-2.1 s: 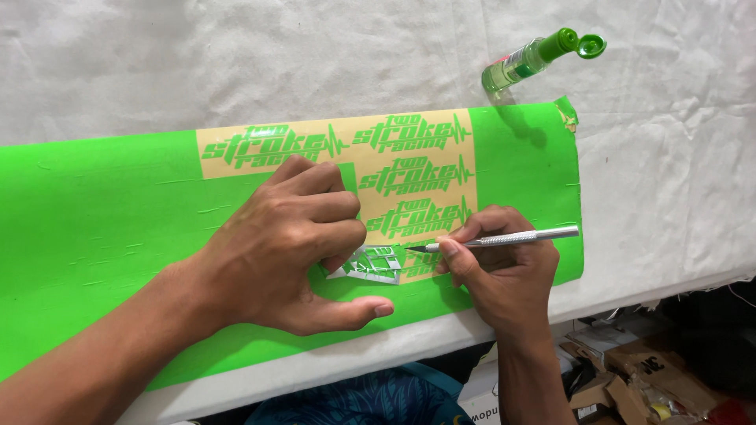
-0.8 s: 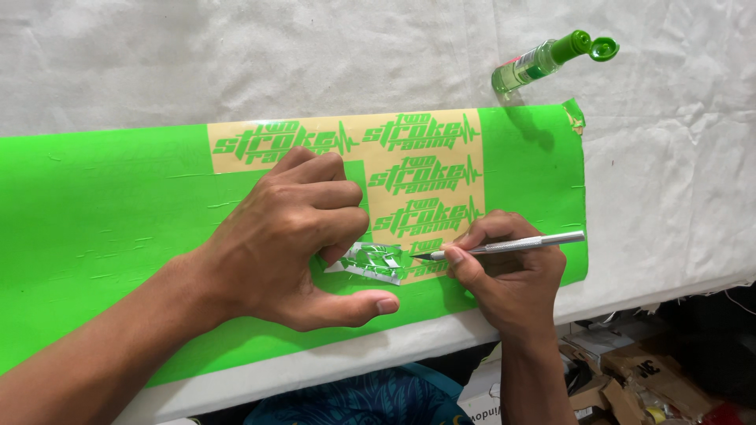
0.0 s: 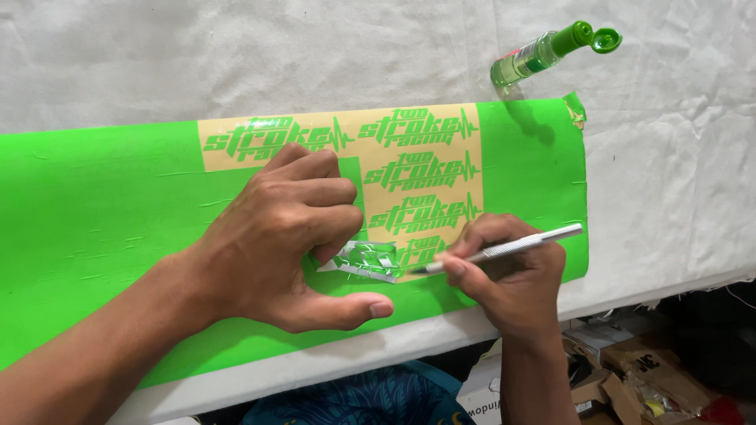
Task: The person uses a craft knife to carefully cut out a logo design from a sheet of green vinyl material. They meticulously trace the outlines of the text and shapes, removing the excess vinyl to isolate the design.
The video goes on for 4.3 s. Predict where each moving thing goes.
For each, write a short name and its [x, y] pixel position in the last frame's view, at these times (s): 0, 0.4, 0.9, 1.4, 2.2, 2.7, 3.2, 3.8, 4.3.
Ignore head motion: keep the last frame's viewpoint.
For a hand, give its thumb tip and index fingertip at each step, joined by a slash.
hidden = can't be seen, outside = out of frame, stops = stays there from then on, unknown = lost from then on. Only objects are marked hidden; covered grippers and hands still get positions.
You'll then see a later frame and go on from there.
silver craft knife: [496, 251] [494, 258] [485, 260] [494, 261] [489, 245] [482, 254] [478, 260] [466, 257] [473, 254]
crumpled green vinyl scrap strip: [363, 260] [361, 260] [359, 258] [354, 253] [354, 254] [352, 262] [346, 250] [334, 246] [294, 230]
left hand: [391, 310]/[314, 260] [388, 310]/[311, 256] [390, 305]/[309, 254] [376, 277]/[298, 248] [353, 244]/[296, 230] [341, 231]/[281, 223] [324, 210]/[286, 211] [306, 197]/[281, 204] [212, 170]/[249, 178]
right hand: [443, 259]/[464, 258] [437, 259]/[458, 262] [428, 260]/[446, 265] [438, 264]/[457, 265] [435, 243]/[455, 247] [426, 250]/[445, 258] [421, 256]/[438, 260] [410, 257]/[429, 260] [422, 255]/[440, 255]

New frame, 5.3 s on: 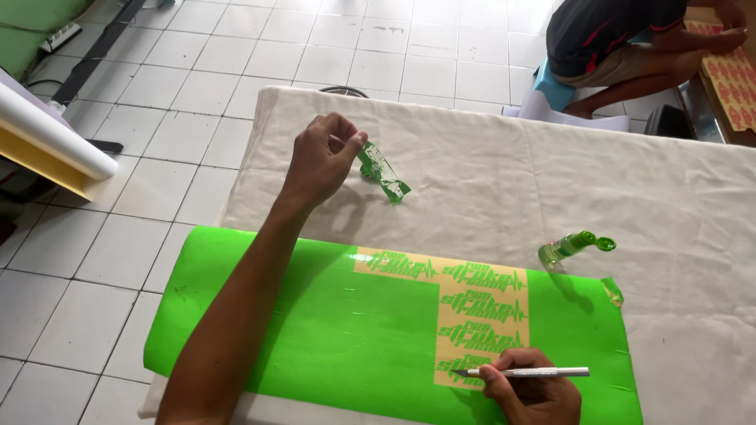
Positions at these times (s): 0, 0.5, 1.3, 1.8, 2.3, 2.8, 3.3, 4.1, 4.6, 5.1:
silver craft knife: [522, 372] [523, 374] [523, 376] [522, 376] [521, 379] [520, 378] [527, 375] [577, 310] outside [755, 257]
green vinyl sheet with logos: [378, 331] [378, 331] [378, 331] [378, 331] [378, 331] [378, 331] [378, 331] [382, 334] [391, 334] [398, 337]
crumpled green vinyl scrap strip: [384, 171] [361, 155] [363, 156] [377, 176] stops
left hand: [363, 134]/[353, 145] [351, 115]/[343, 117] [369, 162]/[359, 155] [374, 172]/[373, 170] [377, 158]/[368, 161] [384, 165]/[377, 175] [382, 138]/[379, 135] [445, 362]/[452, 303] [492, 347]/[518, 280] [512, 309]/[531, 260]
right hand: [484, 367]/[494, 370] [483, 366]/[492, 369] [483, 367]/[492, 369] [482, 368]/[492, 370] [481, 370]/[491, 374] [481, 367]/[490, 374] [487, 365]/[501, 370] [540, 305]/[557, 307] [729, 238]/[716, 239] [746, 237]/[711, 227]

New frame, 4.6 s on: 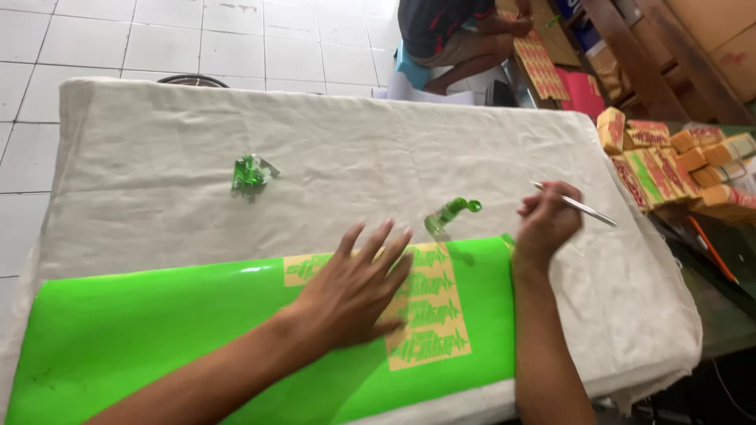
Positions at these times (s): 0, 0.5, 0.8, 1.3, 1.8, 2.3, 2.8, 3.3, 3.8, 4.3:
silver craft knife: [574, 204] [566, 193] [551, 193] [541, 195] [543, 194] [547, 197] [534, 194] [532, 199] [538, 198] [533, 195]
small bottle with green flip cap: [443, 216] [443, 216] [443, 216] [443, 216] [456, 201] [420, 172] [413, 193] stops
left hand: [397, 322]/[407, 253] [407, 281]/[414, 232] [368, 354]/[375, 271] [447, 249]/[451, 214] [471, 217]/[488, 195] [438, 168]/[426, 145] [425, 224]/[419, 165] [429, 363]/[383, 294] [379, 366]/[333, 293] [367, 362]/[298, 296]
right hand: [548, 182]/[541, 185] [558, 180]/[537, 176] [530, 182]/[527, 177] [520, 180]/[514, 176] [523, 181]/[517, 176] [526, 182]/[518, 179] [509, 186]/[509, 178] [511, 189]/[507, 184] stops

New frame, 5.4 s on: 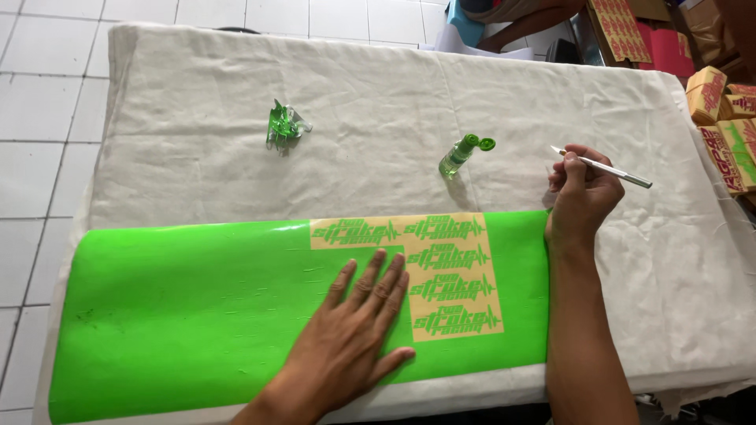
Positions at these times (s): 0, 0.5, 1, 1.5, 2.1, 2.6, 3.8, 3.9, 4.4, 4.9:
silver craft knife: [602, 166] [637, 165] [588, 199] [608, 221] [648, 231] [448, 223] [439, 223] [438, 223] [446, 221] [451, 219]
left hand: [414, 356]/[404, 275] [401, 386]/[428, 290] [398, 383]/[408, 296] [398, 384]/[360, 264] [362, 309]/[369, 279] [364, 312]/[377, 280] [370, 300]/[395, 268] [375, 297]/[397, 264] [377, 323]/[397, 267] [373, 327]/[382, 274]
right hand: [571, 159]/[566, 154] [614, 151]/[585, 147] [597, 216]/[587, 230] [613, 248]/[622, 249] [630, 250]/[622, 242] [413, 238]/[423, 233] [407, 236]/[421, 231] [406, 237]/[421, 231] [413, 233]/[429, 227] [418, 229]/[434, 227]

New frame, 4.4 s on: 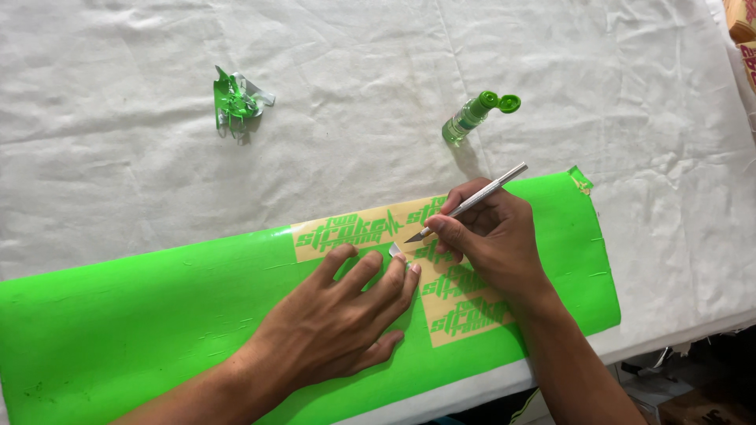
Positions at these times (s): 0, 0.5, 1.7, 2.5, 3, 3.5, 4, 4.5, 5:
silver craft knife: [468, 203] [474, 201] [450, 222] [452, 227] [450, 228] [453, 226] stops
small green and silver vinyl piece: [397, 253] [393, 257] [376, 262] [377, 260] [377, 262] [377, 262] [376, 262] [371, 262] [365, 263]
left hand: [398, 334]/[414, 268] [395, 341]/[397, 277] [371, 342]/[355, 291] [371, 345]/[355, 293] [373, 341]/[356, 289] [371, 342]/[355, 288] [370, 344]/[354, 289] [369, 343]/[347, 291] [364, 344]/[337, 291]
right hand: [427, 222]/[446, 213] [434, 217]/[453, 212] [407, 242]/[426, 233] stops

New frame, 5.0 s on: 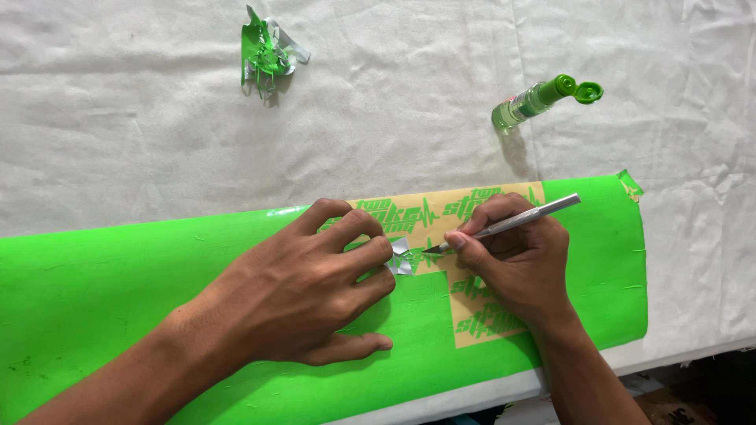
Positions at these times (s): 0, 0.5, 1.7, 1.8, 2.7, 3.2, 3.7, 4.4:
silver craft knife: [503, 224] [497, 229] [496, 214] [496, 215] [469, 224] [484, 218] [489, 209] [473, 214]
small green and silver vinyl piece: [400, 256] [397, 255] [390, 259] [390, 258] [389, 258] [385, 260] [382, 261] [379, 259]
left hand: [394, 346]/[367, 285] [396, 347]/[362, 284] [372, 350]/[354, 289] [373, 351]/[355, 289] [377, 353]/[351, 286] [377, 355]/[348, 288] [376, 359]/[348, 288] [374, 348]/[337, 285]
right hand: [449, 235]/[470, 232] [442, 240]/[464, 236] [444, 225]/[466, 224] [443, 227]/[465, 224] [421, 243]/[437, 231] [434, 231]/[450, 221] [434, 222]/[458, 219] [422, 226]/[445, 224]

